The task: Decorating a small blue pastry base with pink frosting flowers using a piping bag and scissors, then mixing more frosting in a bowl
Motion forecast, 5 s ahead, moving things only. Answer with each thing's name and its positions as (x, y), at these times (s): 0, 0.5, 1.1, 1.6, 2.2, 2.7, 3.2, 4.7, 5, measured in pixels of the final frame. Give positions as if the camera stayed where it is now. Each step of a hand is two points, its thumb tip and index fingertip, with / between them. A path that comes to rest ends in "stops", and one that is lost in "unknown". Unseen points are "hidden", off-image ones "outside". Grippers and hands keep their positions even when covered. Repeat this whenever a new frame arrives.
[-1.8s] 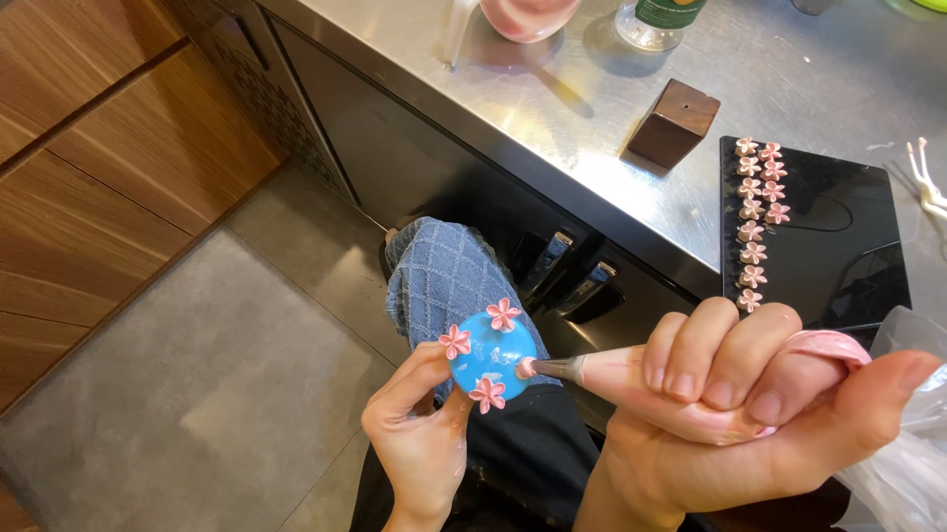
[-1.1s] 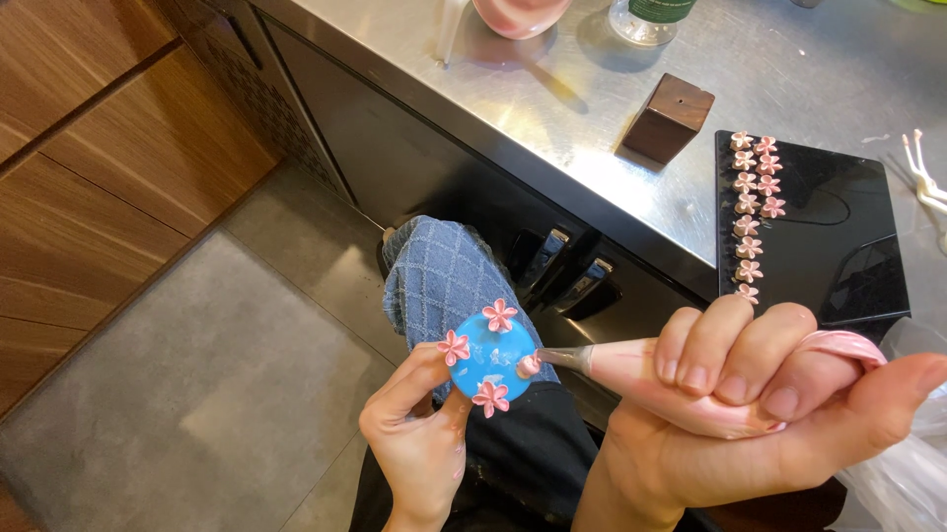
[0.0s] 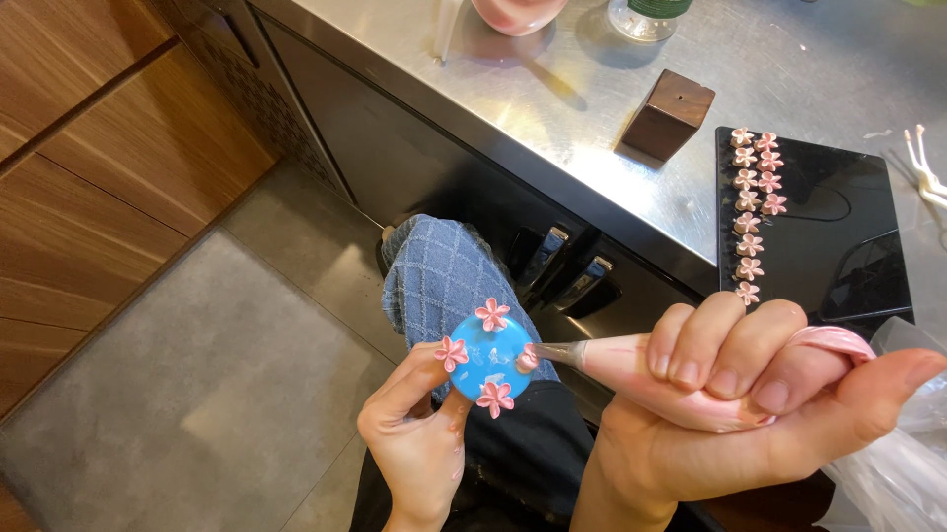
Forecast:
blue flower nail: (490, 358) (489, 357) (491, 370) (503, 378) (505, 380) (508, 383) (512, 384) (512, 384) (503, 375)
piping bag with pink frosting: (701, 384) (702, 384) (726, 393) (706, 375) (703, 375) (708, 372) (705, 371) (702, 388) (722, 386)
pink frosting flower: (496, 398) (495, 396) (527, 391) (543, 398) (546, 399) (550, 400) (556, 402) (554, 398) (539, 397)
pink frosting flower: (450, 353) (449, 353) (466, 402) (488, 418) (491, 421) (496, 426) (501, 429) (503, 430) (484, 413)
pink frosting flower: (491, 313) (489, 313) (461, 343) (472, 362) (474, 365) (477, 369) (481, 374) (479, 376) (471, 356)
left hand: (482, 366)/(479, 378) (480, 369)/(469, 369) (479, 382)/(482, 400) (491, 382)/(491, 381) (494, 383)/(492, 381) (494, 383)/(492, 387) (500, 383)/(494, 389) (499, 383)/(494, 389) (494, 387)/(490, 382)
right hand: (921, 389)/(755, 423) (918, 385)/(754, 426) (940, 391)/(803, 432) (924, 374)/(757, 411) (924, 378)/(755, 419) (922, 374)/(759, 408) (910, 371)/(753, 404) (917, 383)/(757, 429) (932, 384)/(802, 420)

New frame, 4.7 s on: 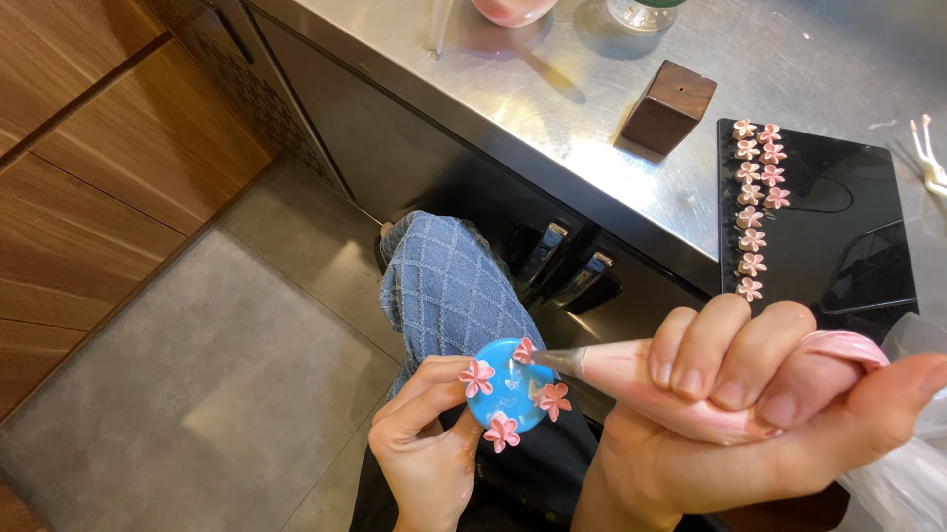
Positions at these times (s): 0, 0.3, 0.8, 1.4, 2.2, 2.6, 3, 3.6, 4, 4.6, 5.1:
blue flower nail: (511, 384) (501, 376) (514, 391) (514, 392) (516, 393) (517, 393) (518, 393) (517, 391) (512, 390) (498, 375) (494, 373)
piping bag with pink frosting: (704, 393) (725, 390) (680, 387) (656, 399) (664, 399) (660, 398) (657, 399) (659, 401) (661, 418) (645, 421) (633, 426)
pink frosting flower: (553, 399) (538, 398) (541, 364) (540, 348) (542, 348) (542, 348) (543, 348) (538, 350) (536, 352) (486, 340) (479, 342)
pink frosting flower: (502, 432) (481, 414) (552, 416) (558, 413) (561, 414) (562, 415) (563, 413) (562, 410) (558, 413) (532, 347) (526, 340)
pink frosting flower: (476, 377) (468, 356) (503, 423) (510, 429) (515, 434) (518, 436) (519, 434) (517, 433) (515, 431) (533, 407) (531, 405)
left hand: (497, 384)/(491, 390) (492, 388)/(488, 383) (489, 388)/(495, 406) (493, 391)/(496, 407) (488, 394)/(495, 409) (491, 393)/(494, 410) (495, 393)/(496, 411) (497, 394)/(495, 409) (493, 391)/(491, 407) (485, 387)/(481, 388) (483, 385)/(477, 392)
right hand: (933, 391)/(762, 434) (946, 390)/(809, 425) (901, 387)/(729, 420) (862, 382)/(706, 432) (873, 410)/(716, 440) (870, 404)/(712, 434) (864, 404)/(707, 433) (866, 395)/(705, 436) (883, 411)/(727, 451) (863, 409)/(712, 451) (833, 398)/(689, 452)

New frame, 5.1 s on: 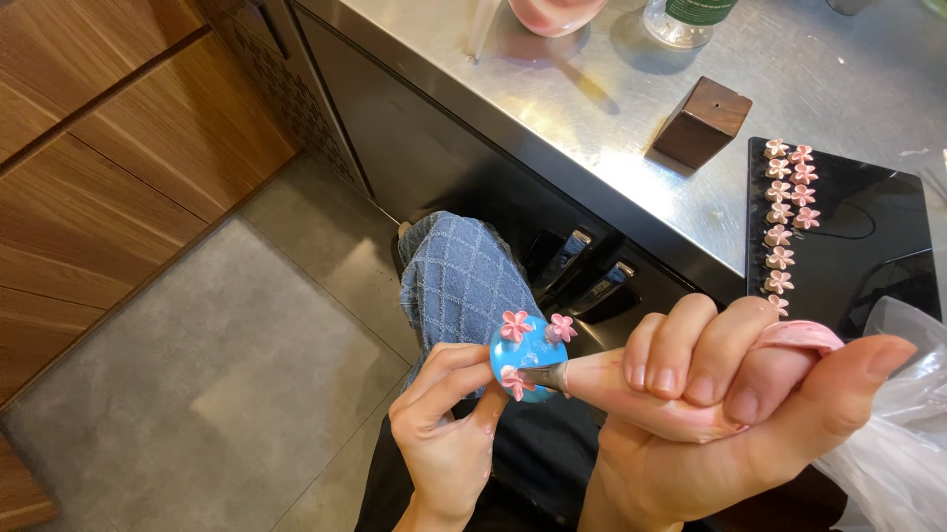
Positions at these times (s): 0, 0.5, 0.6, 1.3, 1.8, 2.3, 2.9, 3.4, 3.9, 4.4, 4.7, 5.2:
blue flower nail: (528, 356) (526, 356) (527, 356) (527, 356) (527, 356) (525, 354) (498, 345) stops
piping bag with pink frosting: (681, 399) (687, 390) (685, 391) (683, 394) (683, 395) (684, 397) (712, 406) (688, 398) stops
pink frosting flower: (515, 325) (512, 326) (511, 328) (508, 330) (508, 330) (506, 329) (473, 341) (476, 352) (475, 355) (478, 359) stops
pink frosting flower: (561, 327) (557, 325) (557, 324) (553, 323) (553, 321) (552, 321) (495, 300) (485, 303) stops
pink frosting flower: (564, 389) (562, 387) (564, 387) hidden hidden (569, 363) (536, 328) (531, 322) stops
left hand: (516, 368)/(511, 372) (516, 371)/(511, 369) (517, 371)/(512, 371) (518, 370)/(510, 374) (518, 370)/(510, 374) (514, 369)/(509, 373) (492, 363)/(481, 356) (490, 365)/(478, 357) (491, 365)/(477, 360) stops
right hand: (890, 371)/(735, 427) (903, 379)/(749, 425) (903, 373)/(743, 420) (897, 379)/(737, 425) (893, 379)/(744, 428) (896, 378)/(741, 427) (940, 396)/(774, 434) (909, 390)/(744, 431) (907, 391)/(743, 439) (910, 391)/(747, 434) (911, 382)/(753, 433) (911, 380)/(743, 431)

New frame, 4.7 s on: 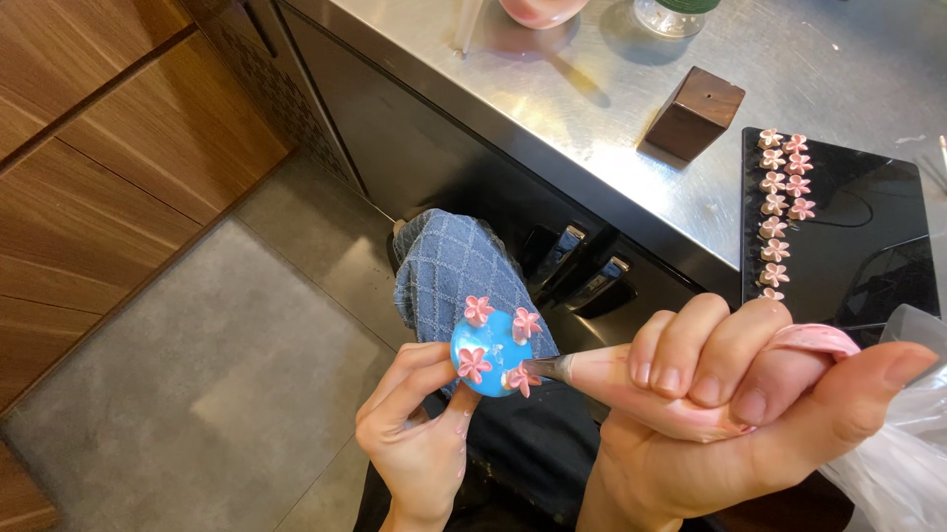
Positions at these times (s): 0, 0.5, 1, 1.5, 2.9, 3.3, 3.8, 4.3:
blue flower nail: (491, 352) (492, 352) (491, 349) (490, 349) (491, 218) (456, 220) (442, 236) (480, 203)
piping bag with pink frosting: (684, 396) hidden (693, 388) (694, 388) outside outside outside outside
pink frosting flower: (472, 364) (473, 363) (473, 362) (472, 361) (458, 242) (425, 238) (411, 250) (446, 215)
pink frosting flower: (478, 309) (476, 309) (474, 307) (474, 308) (467, 188) (433, 192) (422, 208) (461, 171)
pink frosting flower: (525, 322) (525, 321) (523, 316) (522, 317) (527, 192) (479, 196) (464, 213) (509, 175)
left hand: (486, 367)/(473, 366) (488, 367)/(472, 368) (487, 365)/(472, 364) (486, 365)/(471, 363) (494, 242)/(471, 245) (437, 229)/(437, 179) (398, 262)/(410, 211) (492, 232)/(463, 215)
right hand: (913, 384)/(751, 434) (913, 382)/(740, 433) (915, 382)/(749, 433) (921, 392)/(752, 438) outside outside outside outside

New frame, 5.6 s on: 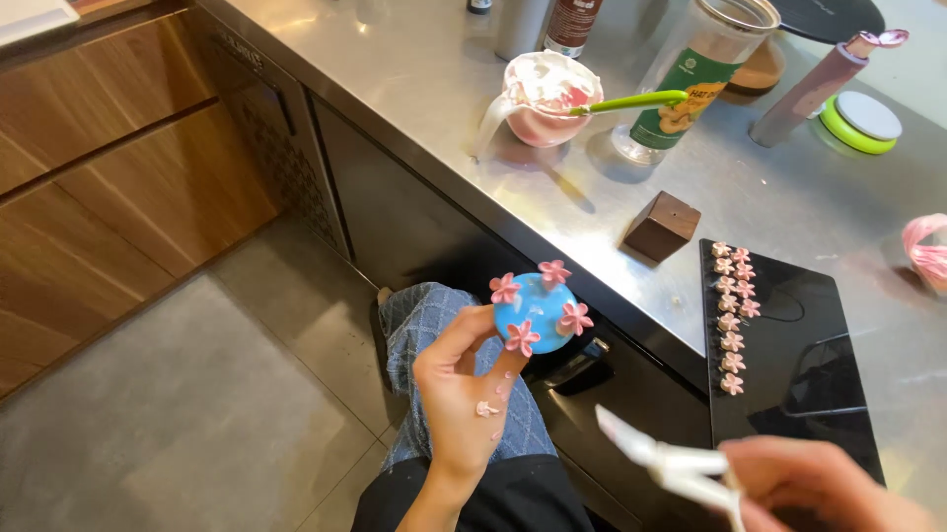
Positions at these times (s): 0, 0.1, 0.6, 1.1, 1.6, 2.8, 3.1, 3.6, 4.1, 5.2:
blue flower nail: (534, 312) (535, 315) (546, 323) (548, 322) (554, 323) (471, 302) (501, 293) (510, 302) (571, 338) (601, 349)
white plastic scissors: (673, 464) (674, 427) (662, 396) (637, 380) (639, 380) (802, 365) (799, 362) (871, 377) (704, 407) (675, 408)
pink frosting flower: (521, 337) (532, 344) (546, 358) (558, 358) (567, 361) (754, 335) stops
pink frosting flower: (505, 288) (502, 299) (517, 314) (522, 316) (530, 317) (431, 292) (462, 284) (470, 291) (558, 353) (613, 388)
pink frosting flower: (553, 273) (545, 272) (554, 280) (555, 280) (560, 282) (475, 268) (506, 259) (512, 265) (557, 300) (592, 318)
left hand: (536, 338)/(528, 323) (530, 338)/(526, 324) (542, 343)/(532, 323) (536, 339)/(534, 335) (544, 338)/(541, 330) (470, 309)/(463, 299) (520, 301)/(506, 307) (522, 312)/(504, 304) (564, 353)/(559, 345) (585, 357)/(585, 362)
right hand: (738, 495)/(737, 435) (751, 482)/(747, 421) (740, 435)/(736, 387) (712, 419)/(710, 374) (715, 416)/(705, 372) (852, 402)/(842, 371) (850, 401)/(839, 367) (923, 431)/(919, 385) (790, 450)/(775, 384) (764, 439)/(732, 379)

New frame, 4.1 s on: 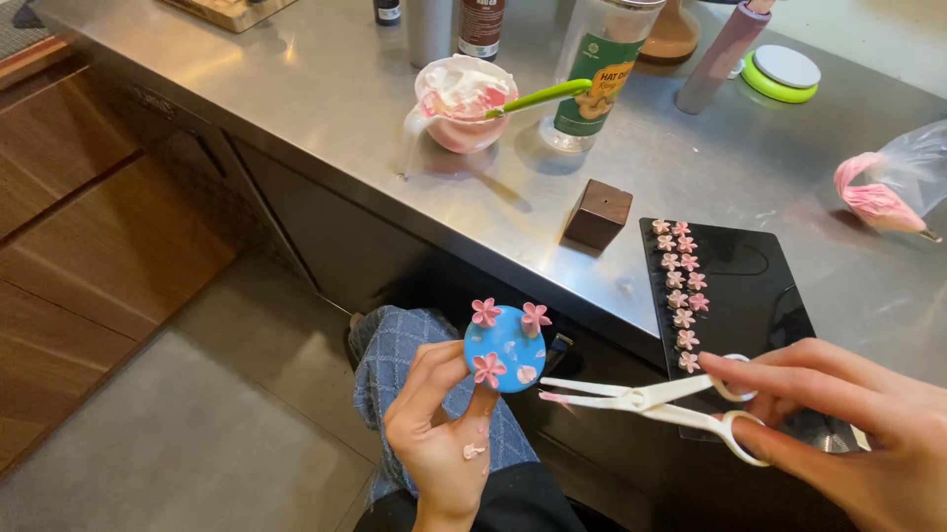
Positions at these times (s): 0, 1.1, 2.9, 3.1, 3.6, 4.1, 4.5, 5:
blue flower nail: (505, 349) (536, 355) (418, 322) (434, 316) (479, 335) (533, 368) (541, 370) (548, 358)
white plastic scissors: (638, 399) (612, 408) (747, 355) (753, 354) (801, 364) (627, 393) (612, 392) (625, 400)
pink frosting flower: (488, 369) (532, 408) (708, 315) stops
pink frosting flower: (485, 312) (522, 324) (399, 288) (415, 283) (442, 314) (515, 390) (527, 392) (546, 402)
left hand: (500, 365)/(493, 358) (522, 365)/(521, 371) (429, 347)/(422, 336) (450, 332)/(436, 328) (492, 344)/(468, 336) (518, 379)/(514, 383) (524, 377)/(518, 389) (531, 368)/(534, 373)
right hand: (732, 423)/(706, 361) (706, 416)/(666, 362) (806, 388)/(795, 348) (811, 389)/(800, 349) (888, 415)/(884, 348) (719, 415)/(692, 349) (703, 414)/(673, 353) (715, 417)/(685, 362)

